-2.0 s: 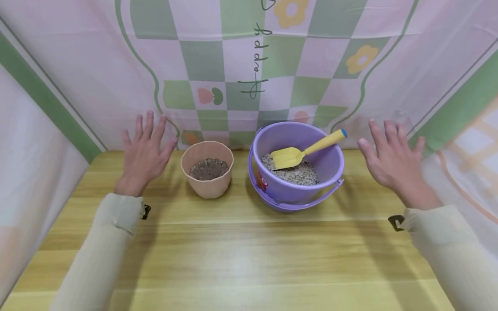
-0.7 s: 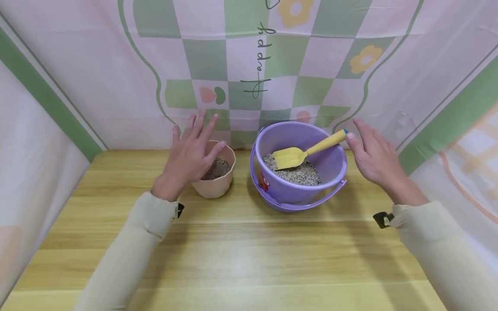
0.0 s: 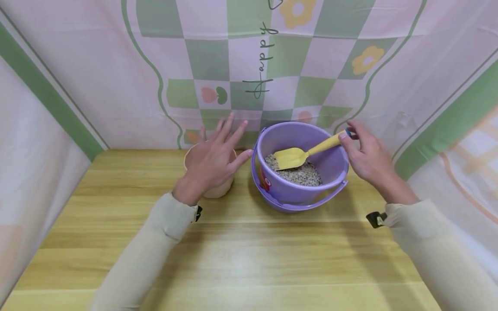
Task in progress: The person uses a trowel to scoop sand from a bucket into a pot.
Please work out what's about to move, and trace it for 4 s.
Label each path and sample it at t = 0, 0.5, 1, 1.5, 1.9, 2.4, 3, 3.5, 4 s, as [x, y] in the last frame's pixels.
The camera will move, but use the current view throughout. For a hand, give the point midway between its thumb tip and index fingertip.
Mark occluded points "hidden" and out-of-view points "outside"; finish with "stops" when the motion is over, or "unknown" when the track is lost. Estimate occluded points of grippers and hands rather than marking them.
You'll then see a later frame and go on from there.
left hand: [260, 137] [274, 145] [285, 154] [289, 160] [288, 160] unknown
right hand: [354, 126] [350, 128] [348, 129] [344, 128] [336, 130] [331, 130] [329, 138] [325, 137] [325, 139]

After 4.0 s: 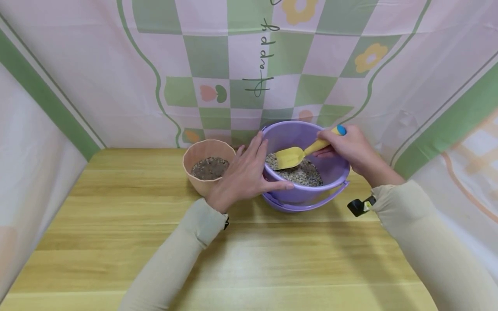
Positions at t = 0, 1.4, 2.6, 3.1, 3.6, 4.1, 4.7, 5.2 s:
yellow toy trowel with blue tip: [310, 149] [336, 146] [327, 154] [324, 155] [322, 155] [318, 155] [315, 155] [312, 157]
right hand: [326, 138] [351, 134] [341, 143] [340, 145] [336, 145] [333, 146] [329, 145] [325, 147]

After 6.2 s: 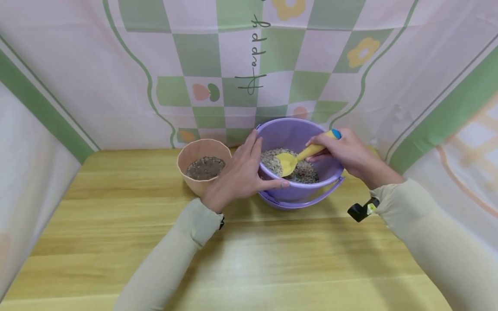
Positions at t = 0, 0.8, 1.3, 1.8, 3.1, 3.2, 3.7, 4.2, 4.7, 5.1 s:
yellow toy trowel with blue tip: [303, 154] [305, 153] [307, 151] [309, 150] [313, 146] [313, 145] [312, 141] [303, 137] [290, 136] [279, 137]
right hand: [317, 144] [322, 141] [329, 139] [333, 138] [345, 131] [346, 130] [344, 127] [336, 123] [320, 121] [307, 121]

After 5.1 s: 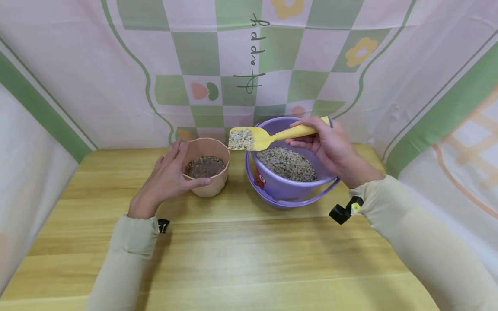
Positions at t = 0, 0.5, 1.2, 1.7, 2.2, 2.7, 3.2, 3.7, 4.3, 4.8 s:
yellow toy trowel with blue tip: [278, 136] [265, 136] [255, 138] [248, 141] [243, 141] [239, 143] [239, 141] [253, 129] [285, 123] [310, 126]
right hand: [306, 120] [292, 121] [277, 123] [266, 126] [260, 128] [252, 135] [253, 131] [271, 117] [307, 106] [333, 112]

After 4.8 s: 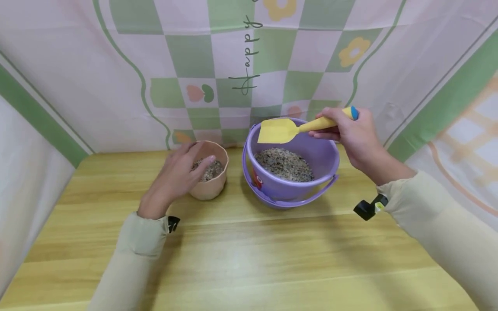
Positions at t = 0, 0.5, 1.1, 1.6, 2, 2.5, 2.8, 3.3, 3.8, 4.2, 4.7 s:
yellow toy trowel with blue tip: [305, 127] [310, 140] [314, 142] [317, 142] [322, 142] [325, 144] [324, 145] [322, 146] [319, 148] [314, 150] [311, 152]
left hand: [220, 149] [239, 144] [265, 143] [273, 149] stops
right hand: [327, 113] [328, 125] [329, 128] [333, 129] [335, 128] [338, 131] [337, 133] [334, 133] [330, 134] [327, 137] [327, 140]

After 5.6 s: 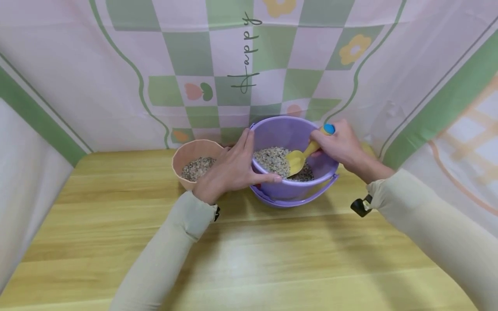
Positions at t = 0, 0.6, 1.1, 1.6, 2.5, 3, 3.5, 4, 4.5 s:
yellow toy trowel with blue tip: [307, 152] [305, 152] [304, 151] [301, 152] [298, 151] [296, 151] [297, 151] [297, 150] [298, 147]
right hand: [321, 140] [316, 139] [316, 140] [312, 139] [311, 137] [310, 137] [312, 137] [314, 134] [316, 133]

